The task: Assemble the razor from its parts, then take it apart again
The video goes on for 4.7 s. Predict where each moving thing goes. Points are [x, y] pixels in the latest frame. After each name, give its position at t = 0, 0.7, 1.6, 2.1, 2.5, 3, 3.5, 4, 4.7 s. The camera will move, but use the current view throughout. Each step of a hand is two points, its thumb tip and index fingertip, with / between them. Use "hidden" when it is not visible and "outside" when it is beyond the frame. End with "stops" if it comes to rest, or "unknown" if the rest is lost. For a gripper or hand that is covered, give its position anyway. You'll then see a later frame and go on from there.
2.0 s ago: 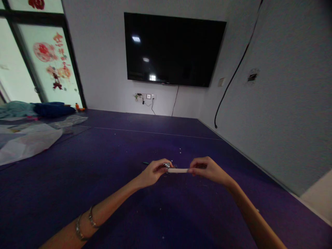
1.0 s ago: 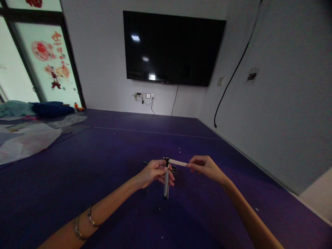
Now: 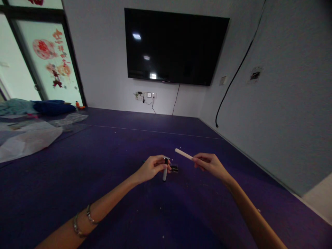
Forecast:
slim white cleaning brush: [189, 157] [175, 169] [170, 179] [167, 182] [170, 182] [171, 174] [168, 181] [170, 179] [168, 183]
left hand: [169, 166]/[170, 164] [168, 162]/[168, 160] [167, 165]/[169, 163] [166, 163]/[168, 163] [167, 165]/[169, 166] [166, 164]/[168, 166] [165, 163]/[167, 164] stops
right hand: [193, 160]/[192, 163] [175, 167]/[173, 171] [170, 177]/[165, 185] [169, 179]/[164, 188] [170, 179]/[166, 188] [171, 176]/[167, 184] [169, 180]/[165, 189] [171, 178]/[167, 187] [169, 182]/[165, 189]

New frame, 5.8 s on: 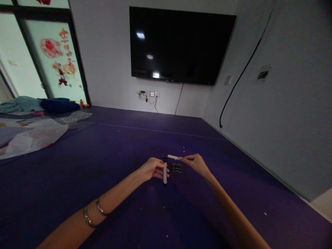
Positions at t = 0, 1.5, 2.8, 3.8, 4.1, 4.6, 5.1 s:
black and silver razor handle: [165, 173] [167, 176] [167, 176] [166, 166] [167, 165] [167, 165] [161, 158]
slim white cleaning brush: [179, 158] [177, 159] [178, 159] [183, 160] [185, 158] [185, 164] [190, 160]
left hand: [167, 165]/[167, 167] [170, 169]/[170, 171] [171, 169]/[170, 170] [171, 162]/[173, 163] [171, 162]/[173, 162] [170, 162]/[172, 159] [163, 153]/[164, 150]
right hand: [180, 158]/[180, 162] [180, 158]/[180, 164] [180, 158]/[183, 166] [186, 159]/[187, 165] [187, 158]/[190, 166] [188, 163]/[193, 171] [186, 154]/[184, 161]

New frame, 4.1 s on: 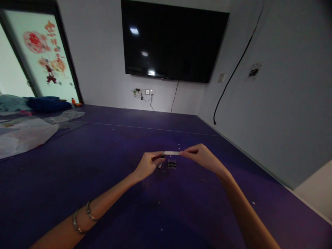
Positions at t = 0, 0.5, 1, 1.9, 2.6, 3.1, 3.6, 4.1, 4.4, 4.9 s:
black and silver razor handle: [161, 162] [161, 162] [155, 155] [156, 158] [158, 163] [158, 163] [158, 163] [159, 163] [162, 167] [164, 164]
slim white cleaning brush: [178, 154] [178, 160] [183, 156] [165, 177] stops
dark razor blade cartridge: [172, 162] [172, 162] [172, 162] [172, 162] [171, 160] [171, 160] [171, 158] [171, 153] [169, 149] [165, 151]
left hand: [165, 159]/[168, 158] [165, 159]/[167, 156] [157, 150]/[159, 147] [159, 152]/[161, 150] [161, 157]/[163, 155] [161, 158]/[163, 156] [161, 158]/[163, 156] [163, 159]/[163, 157] [167, 164]/[165, 163] [168, 165]/[162, 164]
right hand: [181, 154]/[184, 162] [182, 159]/[187, 166] [180, 151]/[179, 157] [166, 171]/[168, 173] [174, 163]/[172, 162] [173, 164]/[172, 164] [174, 158]/[172, 158] [175, 155]/[170, 153] [174, 153]/[171, 151] [171, 153]/[167, 151]

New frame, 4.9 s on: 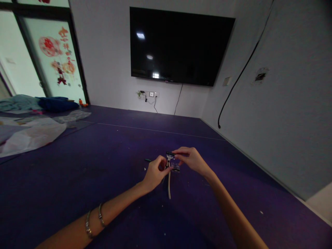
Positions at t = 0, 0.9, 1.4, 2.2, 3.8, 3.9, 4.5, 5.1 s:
black and silver razor handle: [168, 166] [167, 167] [167, 168] [166, 167] [163, 173] [164, 173] [164, 177] [164, 177]
dark razor blade cartridge: [170, 154] [169, 154] [169, 154] [168, 153] [164, 163] stops
dark razor blade cartridge: [148, 160] [148, 160] [148, 160] [148, 160] [148, 160] [148, 161] [148, 160] [157, 164]
left hand: [172, 168]/[166, 167] [172, 167]/[166, 166] [173, 168]/[169, 168] [172, 165]/[166, 166] [148, 158]/[149, 156] [147, 160]/[149, 158] [147, 159]/[148, 161] [158, 163]/[160, 164]
right hand: [175, 156]/[171, 154] [174, 157]/[170, 156] [174, 157]/[170, 156] [173, 157]/[169, 154] [163, 174]/[165, 178] [163, 175]/[165, 178] [170, 163]/[172, 171] [174, 161]/[170, 159]

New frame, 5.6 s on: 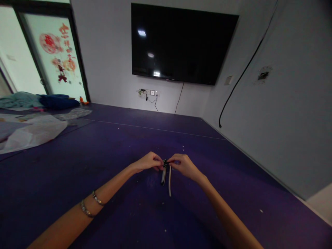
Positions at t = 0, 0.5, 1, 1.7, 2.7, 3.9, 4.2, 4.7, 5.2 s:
dark razor blade cartridge: [165, 162] [177, 159] [179, 162] stops
left hand: [163, 165]/[165, 166] [169, 164]/[172, 158] [175, 170]/[177, 163] [176, 171]/[176, 165] [177, 171]/[175, 166] [176, 171]/[175, 166] [177, 171]/[175, 167] [177, 171]/[177, 165] [176, 161]/[175, 160]
right hand: [170, 163]/[166, 163] [180, 160]/[178, 160] [181, 164]/[178, 162] [180, 165]/[178, 165] [180, 166]/[178, 166] [180, 165]/[177, 166] [180, 166]/[177, 165] [185, 161]/[183, 161] [186, 160]/[185, 161]

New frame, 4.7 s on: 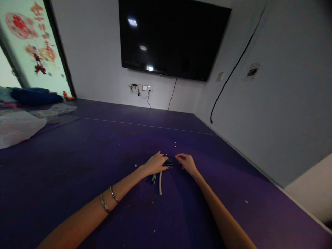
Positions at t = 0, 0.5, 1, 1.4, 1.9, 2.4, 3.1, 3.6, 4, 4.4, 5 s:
black and silver razor handle: [154, 176] [154, 176] [155, 167] [155, 168] [168, 161] [185, 164] [220, 176] stops
slim white cleaning brush: [160, 178] [160, 178] [160, 178] [160, 178] [160, 178] [160, 178] [160, 178] [163, 177] [173, 171] [187, 175] [232, 172]
dark razor blade cartridge: hidden hidden [155, 160] [155, 160] [168, 150] [185, 152] [212, 164] stops
left hand: [168, 168]/[169, 162] [168, 158]/[166, 157] [159, 174]/[153, 174] [157, 174]/[153, 175] [168, 166]/[165, 168] [186, 169]/[181, 171] [164, 175]/[157, 177] [161, 174]/[158, 176] [170, 170]/[167, 172] [183, 173]/[179, 173] [169, 167]/[167, 161]
right hand: [177, 157]/[175, 158] [178, 157]/[177, 157] [178, 157]/[177, 158] [181, 154]/[180, 154] [173, 158]/[172, 158] [183, 160]/[183, 158] [218, 171]/[218, 174] [218, 170]/[216, 170] [186, 162]/[185, 159] [180, 163]/[181, 159] [225, 164]/[223, 165]

